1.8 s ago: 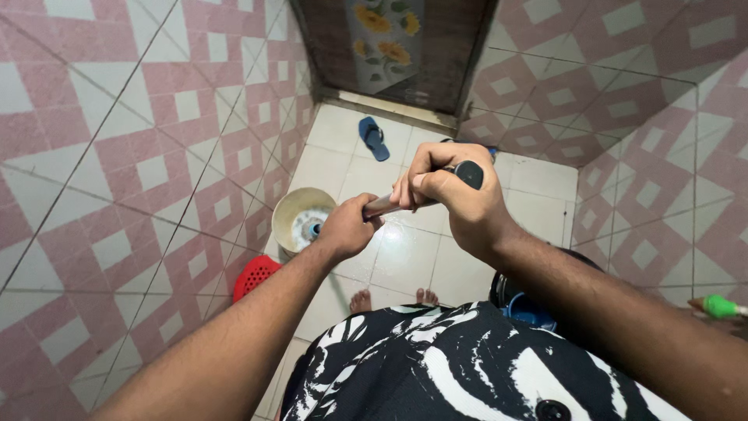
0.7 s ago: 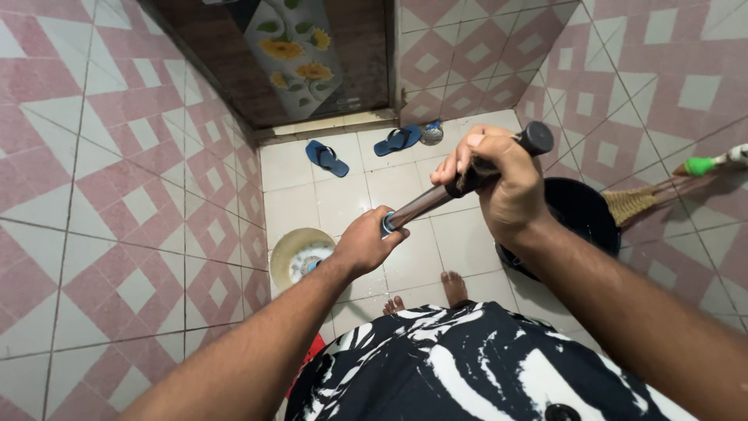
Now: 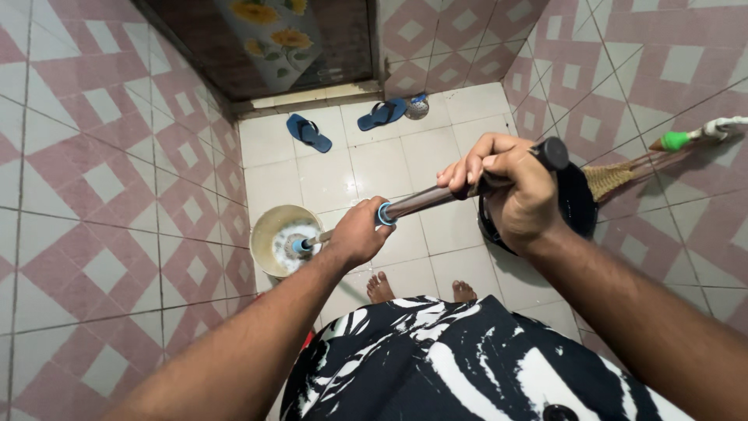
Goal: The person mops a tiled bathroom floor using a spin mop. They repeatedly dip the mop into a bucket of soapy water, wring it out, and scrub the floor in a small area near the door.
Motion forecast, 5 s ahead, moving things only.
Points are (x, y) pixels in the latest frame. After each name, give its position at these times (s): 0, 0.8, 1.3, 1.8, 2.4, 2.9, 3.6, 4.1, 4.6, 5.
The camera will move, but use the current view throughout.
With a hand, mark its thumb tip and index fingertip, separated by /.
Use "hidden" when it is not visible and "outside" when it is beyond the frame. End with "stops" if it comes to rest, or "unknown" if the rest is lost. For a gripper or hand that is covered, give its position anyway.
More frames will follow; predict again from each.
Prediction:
spin mop with steel and blue handle: (376, 215) (362, 255) (363, 258) (360, 248) (382, 277) (387, 287) (418, 295) (479, 281) (508, 272) (510, 250)
left hand: (392, 227)/(386, 213) (355, 255)/(360, 257) (341, 246)/(365, 245) (346, 245)/(361, 243) (366, 261)/(384, 264) (370, 273)/(381, 276) (408, 268)/(413, 275) (462, 257)/(475, 264) (485, 249)/(494, 257) (490, 225)/(499, 237)
right hand: (496, 158)/(475, 177) (469, 248)/(452, 248) (479, 277)/(456, 275) (508, 263)/(433, 238) (448, 331)/(466, 274) (478, 328)/(496, 314) (572, 352)/(584, 330) (722, 355)/(721, 317) outside outside

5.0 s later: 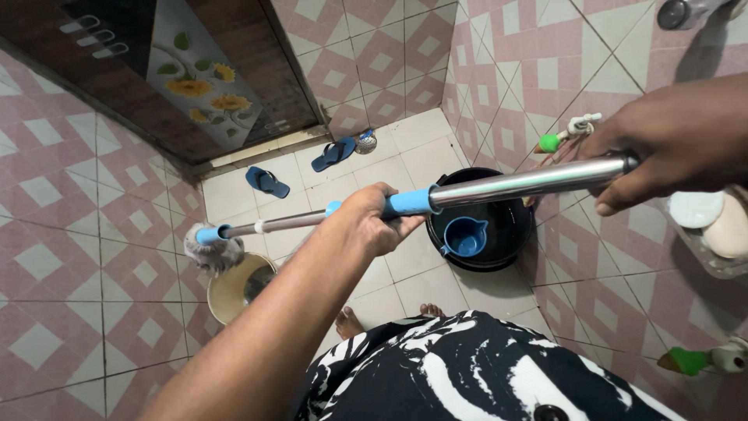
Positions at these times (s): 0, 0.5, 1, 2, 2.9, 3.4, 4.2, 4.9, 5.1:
spin mop with steel and blue handle: (404, 203) (373, 199) (354, 236) (315, 238) (291, 191) (272, 153) (268, 136) (293, 130) (299, 130)
left hand: (394, 192)/(405, 201) (370, 187)/(375, 196) (371, 224)/(375, 213) (380, 257)/(369, 247) (359, 211)/(350, 203) (341, 172)/(335, 166) (341, 156)/(335, 152) (361, 138)/(352, 132) (366, 137)/(356, 132)
right hand: (603, 217)/(614, 192) (499, 237)/(516, 219) (430, 274)/(453, 267) (389, 274)/(379, 248) (352, 213)/(345, 189) (345, 159)/(340, 135) (350, 69)/(353, 83) (401, 23)/(409, 54) (404, 25)/(416, 52)

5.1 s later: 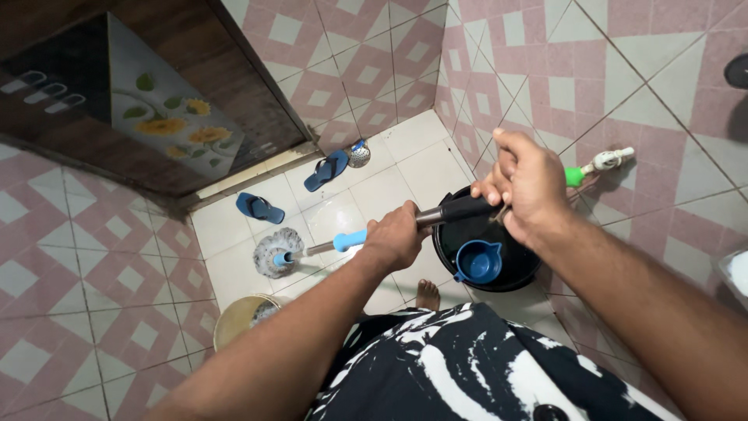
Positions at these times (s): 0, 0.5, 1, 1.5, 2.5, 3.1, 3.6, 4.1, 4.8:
spin mop with steel and blue handle: (355, 239) (344, 223) (289, 218) (259, 227) (298, 215) (253, 229) (232, 247) (290, 238) (298, 242)
left hand: (429, 231)/(414, 222) (420, 211)/(407, 206) (368, 210)/(355, 206) (330, 226)/(319, 220) (383, 206)/(378, 198) (334, 216)/(326, 208) (317, 235)/(306, 223) (385, 212)/(369, 218) (385, 225)/(375, 226)
right hand: (502, 131)/(522, 170) (487, 105)/(510, 142) (416, 117)/(430, 148) (359, 147)/(376, 178) (436, 91)/(458, 126) (360, 130)/(367, 150) (320, 156)/(339, 178) (405, 95)/(439, 123) (424, 134)/(436, 151)

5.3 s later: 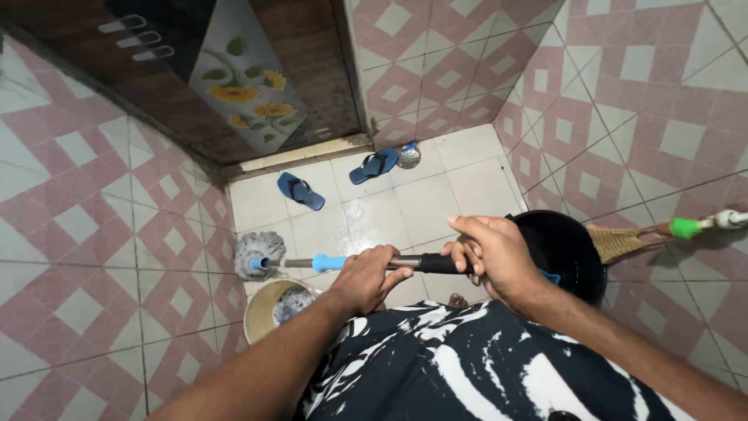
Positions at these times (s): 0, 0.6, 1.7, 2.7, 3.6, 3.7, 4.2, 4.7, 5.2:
spin mop with steel and blue handle: (334, 263) (377, 249) (332, 225) (326, 228) (364, 246) (354, 244) (305, 225) (299, 220) (343, 219)
left hand: (411, 274)/(395, 265) (468, 260)/(445, 249) (410, 255)/(393, 248) (391, 247)/(363, 225) (422, 269)/(409, 255) (410, 265)/(398, 252) (351, 255)/(337, 229) (354, 251)/(335, 225) (400, 256)/(387, 230)
right hand: (453, 219)/(470, 248) (549, 175)/(581, 217) (465, 218)/(478, 244) (412, 252)/(405, 233) (463, 287)/(464, 264) (451, 282)/(449, 260) (375, 262)/(374, 255) (364, 250)/(366, 253) (415, 253)/(419, 260)

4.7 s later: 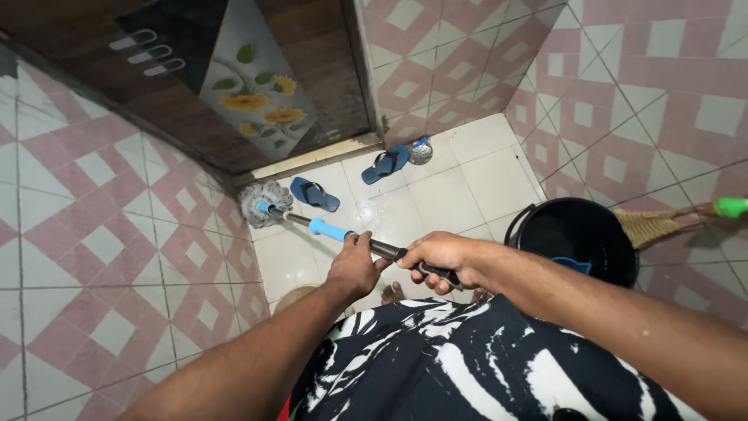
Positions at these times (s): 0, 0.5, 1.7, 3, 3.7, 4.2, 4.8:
spin mop with steel and blue handle: (332, 232) (378, 230) (376, 224) (394, 248) (356, 244) (344, 247) (408, 236)
blue flip-flop: (314, 194) (335, 189) (368, 191) stops
left hand: (389, 261)/(366, 234) (439, 266)/(423, 238) (431, 269)/(419, 240) (493, 282)/(462, 254) (442, 264)/(415, 246) (416, 271)/(394, 254) (504, 233)/(464, 221)
right hand: (402, 262)/(404, 265) (460, 265)/(464, 271) (446, 276)/(435, 257) (527, 298)/(490, 246) (464, 277)/(426, 249) (437, 283)/(416, 253) (533, 169)/(548, 180)

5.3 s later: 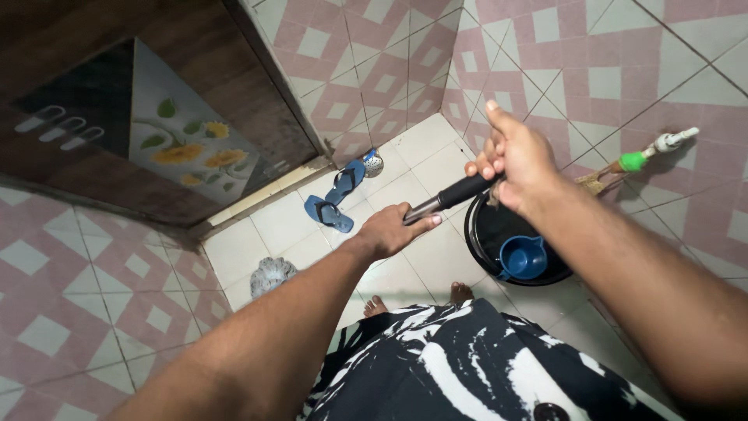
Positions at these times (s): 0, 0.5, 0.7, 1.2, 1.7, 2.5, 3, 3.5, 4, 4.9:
spin mop with steel and blue handle: (356, 239) (310, 257) (302, 263) (322, 255) (332, 263) (303, 303) (359, 287) (443, 277) (456, 286) (371, 274)
left hand: (441, 222)/(408, 227) (393, 225)/(369, 238) (381, 234)/(360, 242) (411, 224)/(397, 237) (422, 227)/(397, 240) (378, 275)/(354, 282) (445, 257)/(416, 264) (558, 269)/(521, 266) (569, 297)/(531, 290) (452, 281)/(420, 279)
right hand: (495, 102)/(511, 144) (423, 125)/(441, 156) (406, 136)/(425, 168) (435, 106)/(462, 139) (449, 118)/(475, 151) (385, 195)/(410, 226) (480, 157)/(506, 194) (698, 143)/(728, 202) (721, 206)/(739, 260) (528, 211)/(540, 250)

